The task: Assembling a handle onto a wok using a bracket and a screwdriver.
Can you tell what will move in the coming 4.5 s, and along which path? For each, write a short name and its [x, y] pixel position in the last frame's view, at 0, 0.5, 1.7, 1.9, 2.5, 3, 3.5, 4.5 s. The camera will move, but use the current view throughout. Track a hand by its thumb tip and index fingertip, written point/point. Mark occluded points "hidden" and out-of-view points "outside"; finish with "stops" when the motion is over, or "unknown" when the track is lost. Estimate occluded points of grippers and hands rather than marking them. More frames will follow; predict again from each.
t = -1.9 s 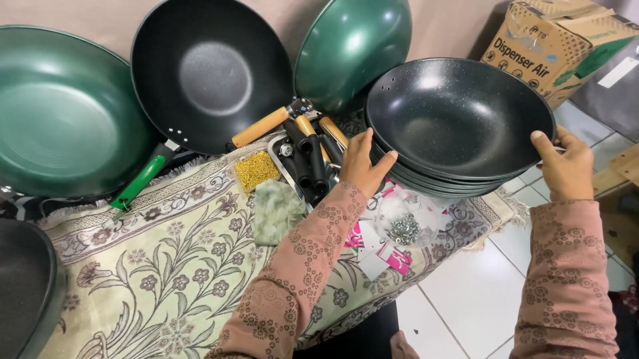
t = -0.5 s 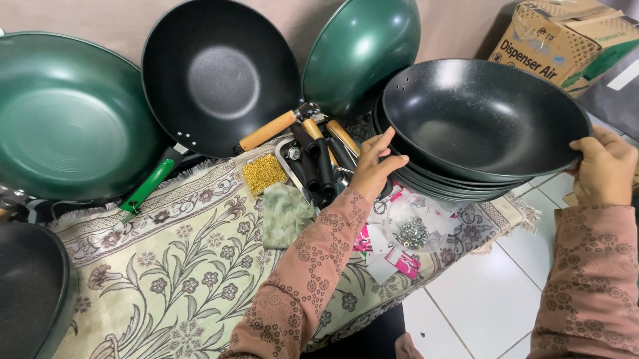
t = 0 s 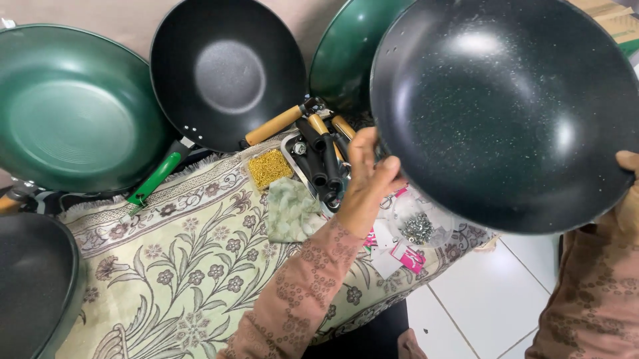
green wok with black speckled interior: [507, 112] [356, 205] [176, 297] [178, 294] [178, 273] [173, 267] stops
left hand: [394, 158]/[380, 124] [214, 223]/[245, 207] outside outside/[184, 358] outside/[199, 334] [211, 348]/[213, 319] [226, 322]/[244, 293] [338, 230]/[316, 191]
right hand: [624, 168]/[597, 153] [481, 207]/[473, 152] [271, 316]/[283, 245] [275, 312]/[281, 245] [278, 242]/[280, 204] [268, 260]/[274, 215] [270, 261]/[269, 213] [311, 149]/[310, 132]

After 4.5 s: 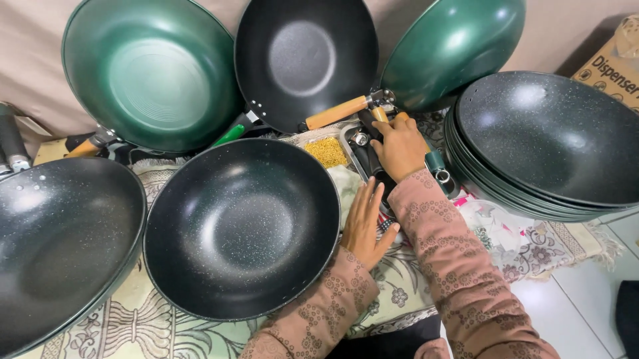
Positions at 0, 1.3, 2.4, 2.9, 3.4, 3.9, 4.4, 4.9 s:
metal handle bracket: [359, 139] [359, 139] [359, 139] [359, 139] [359, 139] [360, 134] [396, 117] [403, 194]
left hand: [397, 225]/[381, 183] [392, 221]/[375, 183] [388, 221]/[371, 184] [385, 220]/[367, 184] [386, 220]/[368, 183] [387, 219]/[369, 183] [388, 220]/[370, 182] [393, 247]/[365, 202]
right hand: [374, 143]/[377, 125] [411, 183]/[418, 162] [414, 239]/[414, 217] [406, 165]/[405, 156] [366, 144]/[364, 128] [365, 140]/[362, 129] [390, 124]/[393, 109] [417, 201]/[423, 181]

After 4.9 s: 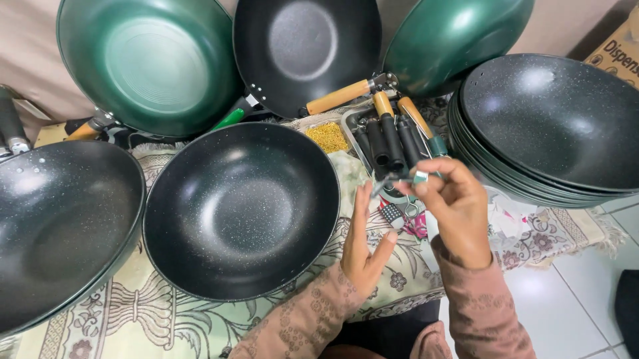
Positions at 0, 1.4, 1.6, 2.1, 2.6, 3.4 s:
metal handle bracket: [401, 181] [330, 294] [327, 306] [339, 321] [341, 318] [361, 292]
left hand: [391, 235]/[363, 189] [325, 289]/[327, 269] [330, 301]/[330, 289] [335, 324]/[341, 309] [341, 334]/[328, 301] [293, 289]/[302, 272]
right hand: [416, 188]/[422, 168] [334, 321]/[340, 301] [339, 330]/[339, 269] [345, 317]/[335, 301] [350, 311]/[341, 305] [346, 301]/[345, 275]

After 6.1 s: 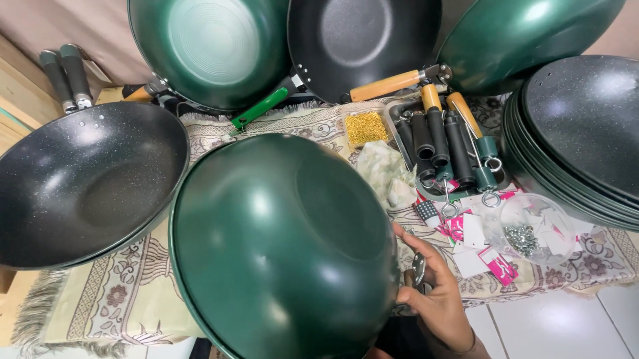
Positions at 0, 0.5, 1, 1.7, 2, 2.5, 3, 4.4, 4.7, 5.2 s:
green wok with black speckled interior: [285, 249] [285, 268] [288, 255] [276, 202] [275, 192] [276, 183] [274, 183] [279, 186] [279, 186] [280, 193]
metal handle bracket: [416, 272] [409, 270] [404, 245] [389, 228] [385, 231] [372, 249] [362, 251] [316, 244] [318, 249] [316, 262]
right hand: [392, 293]/[404, 236] [387, 290]/[397, 231] [379, 257]/[396, 209] [375, 243]/[387, 211] [382, 247]/[383, 215] [368, 272]/[371, 228] [370, 276]/[365, 247] [324, 282]/[324, 267] [326, 290]/[350, 252] [336, 250]/[331, 241]

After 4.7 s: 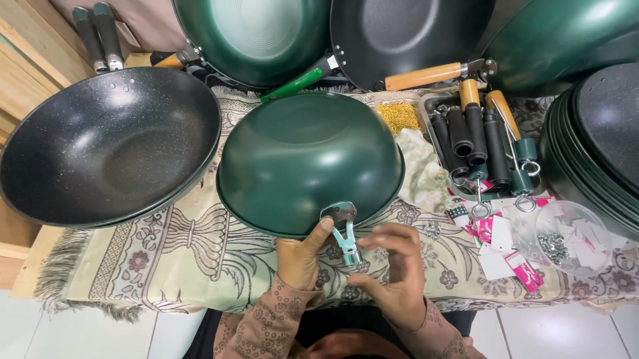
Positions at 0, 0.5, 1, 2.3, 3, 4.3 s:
green wok with black speckled interior: [310, 165] [311, 172] [318, 177] stops
metal handle bracket: [343, 231] [340, 244] [348, 252] [340, 252] stops
left hand: [329, 225]/[319, 205] [325, 236]/[315, 220] [336, 246]/[322, 222] [338, 238]/[328, 221] [336, 232]/[326, 215] [341, 235]/[322, 213]
right hand: [350, 273]/[380, 237] [361, 235]/[356, 226] [360, 235]/[360, 236] [358, 246]/[352, 237] [430, 230]/[435, 222] [333, 232]/[341, 226]

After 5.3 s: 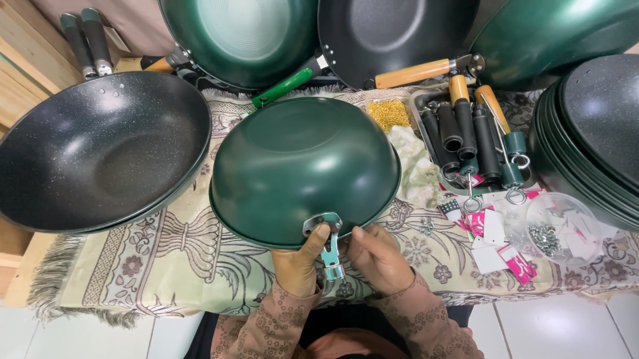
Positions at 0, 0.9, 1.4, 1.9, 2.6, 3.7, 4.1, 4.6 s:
small metal fastener: hidden hidden hidden hidden hidden hidden [417, 226] [341, 220]
right hand: [355, 232]/[337, 218] [355, 235]/[349, 223] [361, 252]/[379, 236] [330, 279]/[338, 259] [337, 276]/[342, 258] [432, 235]/[435, 226] [415, 230]/[421, 226] [343, 229]/[348, 220]

